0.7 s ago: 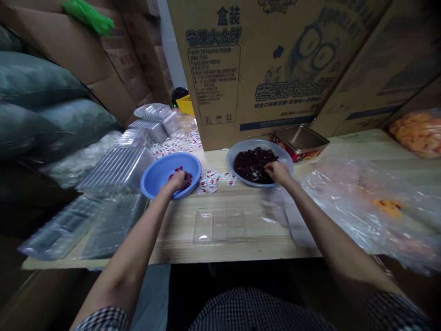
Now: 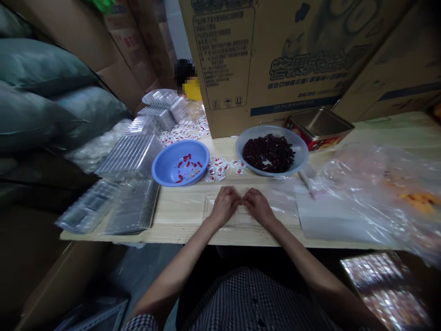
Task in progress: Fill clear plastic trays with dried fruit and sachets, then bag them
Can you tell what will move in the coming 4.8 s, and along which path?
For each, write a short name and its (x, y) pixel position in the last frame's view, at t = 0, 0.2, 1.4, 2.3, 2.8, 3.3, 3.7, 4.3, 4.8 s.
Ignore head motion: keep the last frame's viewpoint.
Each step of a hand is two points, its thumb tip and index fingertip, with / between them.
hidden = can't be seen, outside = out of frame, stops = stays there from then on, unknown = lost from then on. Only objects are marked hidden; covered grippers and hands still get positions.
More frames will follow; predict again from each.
red dried fruit piece: hidden hidden (190, 158) (243, 206) stops
dark dried fruit piece: hidden hidden (273, 157) (249, 204) stops
left hand: (240, 199)/(241, 200) (228, 183)/(230, 184) (193, 157)/(192, 155) (180, 167)/(175, 160) (192, 168)/(192, 165) (240, 218)/(243, 218) (247, 217)/(251, 220) (216, 177)/(220, 176) (233, 197)/(237, 197)
right hand: (244, 200)/(242, 204) (247, 193)/(244, 197) (269, 159)/(273, 157) (276, 196)/(273, 195) (266, 204)/(263, 204) (266, 208)/(264, 208) (265, 215)/(261, 214) (259, 216)/(251, 212) (257, 214)/(251, 210)

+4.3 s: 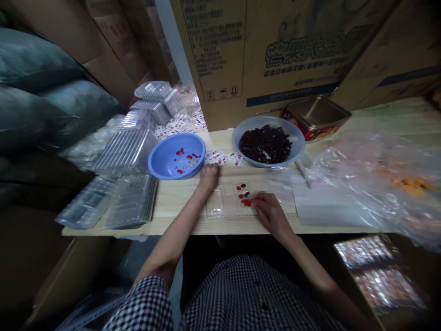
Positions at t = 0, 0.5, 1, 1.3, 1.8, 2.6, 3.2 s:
left hand: (214, 171)/(218, 169) (230, 189)/(234, 189) (228, 187)/(231, 188) (230, 188)/(233, 187) (219, 173)/(218, 169) (234, 200)/(238, 200) (199, 163)/(201, 162)
right hand: (256, 207)/(248, 203) (255, 205)/(249, 201) (250, 201)/(254, 206) (258, 199)/(259, 202) (255, 198)/(253, 199) (248, 210)/(243, 208) (275, 195)/(269, 190)

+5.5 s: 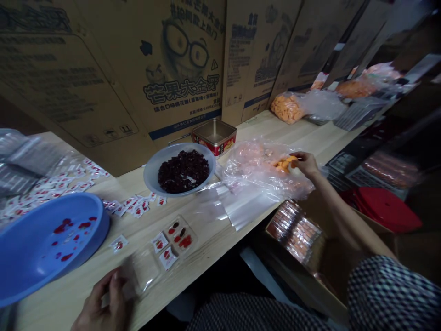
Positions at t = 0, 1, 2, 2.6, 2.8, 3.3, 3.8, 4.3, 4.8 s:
orange dried mango slice: hidden (288, 160) (283, 161) (154, 236) (132, 269) (123, 283) (126, 282) (119, 286) (118, 293)
orange dried mango slice: hidden (306, 160) (308, 158) (227, 224) (198, 254) (162, 271) (136, 292) (135, 290) (134, 296)
left hand: (118, 279)/(114, 273) (280, 165)/(282, 162) (282, 163)/(280, 161) (163, 232)/(163, 223) (131, 275)/(140, 261) (130, 289)/(138, 273) (129, 301)/(130, 288) (127, 289)/(133, 273) outside
right hand: (292, 159)/(293, 154) (305, 161)/(304, 156) (307, 159)/(307, 152) (229, 219)/(223, 211) (198, 251)/(193, 241) (160, 270)/(157, 257) (144, 292)/(120, 288) (138, 279)/(128, 272) (159, 270)/(152, 248)

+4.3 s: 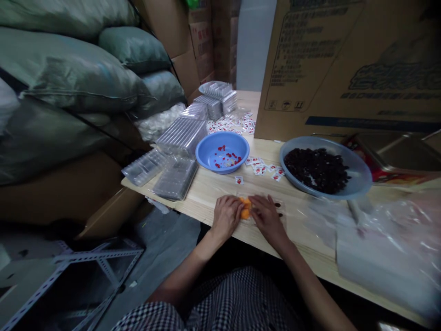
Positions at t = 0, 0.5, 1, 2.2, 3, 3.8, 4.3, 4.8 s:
clear plastic lid: (176, 177) (176, 177) (177, 174) (246, 205) (256, 208) (245, 211) (212, 196) (230, 210)
clear plastic lid: hidden hidden hidden hidden hidden (228, 214) (180, 172) (176, 173)
left hand: (246, 208)/(248, 203) (195, 180)/(194, 174) (182, 179)/(182, 182) (255, 221)/(256, 226) (272, 227)/(269, 227) (252, 217)/(254, 220) (191, 181)/(192, 180) (183, 178)/(182, 172)
right hand: (251, 209)/(247, 199) (261, 217)/(262, 200) (260, 230)/(262, 205) (273, 194)/(248, 182) (264, 202)/(243, 197) (260, 203)/(235, 197) (196, 192)/(197, 187) (226, 207)/(226, 199)

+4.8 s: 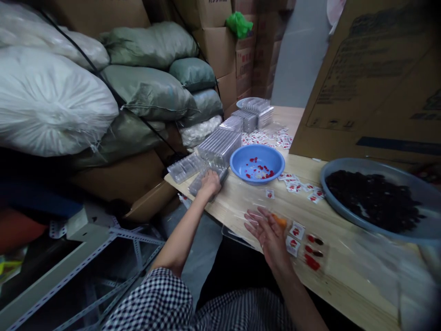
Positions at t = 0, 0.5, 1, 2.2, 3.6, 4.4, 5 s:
dark dried fruit piece: (319, 242) (319, 242) (319, 242) (319, 242) (319, 242) (319, 242) (318, 232)
red dried fruit piece: (309, 249) (309, 249) (309, 249) (309, 249) (309, 249) (309, 249) (307, 239)
dark dried fruit piece: (318, 254) (318, 254) (318, 254) (318, 254) (318, 254) (318, 254) (316, 242)
red dried fruit pieces: (312, 263) (312, 263) (312, 263) (312, 263) (312, 263) (312, 263) (310, 251)
orange dried mango slice: (275, 229) (275, 229) (275, 229) (275, 229) (275, 229) (275, 229) (283, 233)
clear plastic lid: (262, 221) (278, 231) (302, 230) (289, 233) (298, 231) stops
clear plastic packaging bag: hidden hidden hidden hidden (403, 275) (436, 297) (399, 277)
left hand: (216, 181)/(216, 176) (221, 171)/(220, 170) (275, 217)/(280, 214) (267, 226)/(278, 211) (284, 219)/(281, 207) (417, 311)/(437, 315) (294, 224)/(291, 210)
right hand: (259, 216)/(258, 209) (287, 229)/(285, 219) (333, 236)/(344, 219) (311, 250)/(305, 233) (417, 314)/(413, 315) (437, 323)/outside (357, 287)/(334, 254)

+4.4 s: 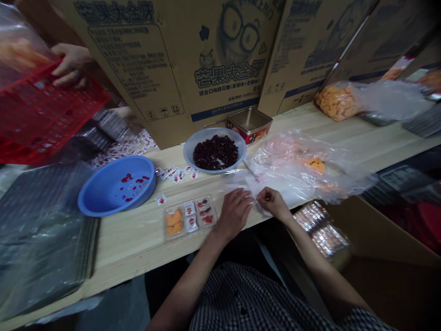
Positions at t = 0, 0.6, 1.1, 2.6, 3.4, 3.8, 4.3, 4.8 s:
clear plastic compartment tray: (190, 217) (191, 218) (202, 213) (218, 219) (228, 220) (234, 221) (250, 218) (257, 204)
red dried fruit piece: (201, 204) (200, 206) (209, 200) hidden hidden hidden hidden hidden
dark dried fruit piece: (205, 201) (205, 203) (213, 195) hidden hidden hidden hidden hidden
red dried fruit piece: (203, 213) (202, 214) (213, 207) hidden hidden hidden hidden hidden
red dried fruit pieces: (208, 220) (207, 221) (219, 212) (232, 206) hidden hidden hidden (270, 201)
white and red sachet: (189, 210) (189, 210) (200, 206) (213, 212) (224, 213) (230, 215) (240, 209) (250, 202)
white and red sachet: (192, 223) (192, 225) (205, 219) (224, 219) (232, 226) (239, 226) (250, 218) (260, 211)
orange dried mango slice: (174, 217) (179, 215) (184, 214) (204, 226) (211, 225) (219, 226) (237, 218) (244, 210)
orange dried mango slice: (174, 228) (181, 227) (188, 226) (214, 236) (219, 238) (227, 239) (247, 231) hidden
clear plastic lid: (190, 217) (191, 218) (202, 213) (218, 219) (228, 220) (234, 221) (249, 218) (257, 204)
clear plastic packaging bag: (249, 190) (240, 193) (240, 193) (241, 189) (243, 192) (246, 194) (262, 199) (266, 197)
left hand: (245, 206)/(250, 200) (184, 216)/(176, 207) (191, 217)/(187, 214) (212, 227)/(205, 219) (221, 227)/(217, 219) (225, 224)/(223, 221) (245, 219)/(242, 216) (245, 223)/(243, 223)
right hand: (257, 199)/(261, 199) (235, 215)/(217, 209) (232, 212)/(217, 204) (242, 202)/(242, 203) (238, 195)/(237, 199) (249, 212)/(247, 213) (251, 219)/(246, 221) (248, 226)/(246, 233)

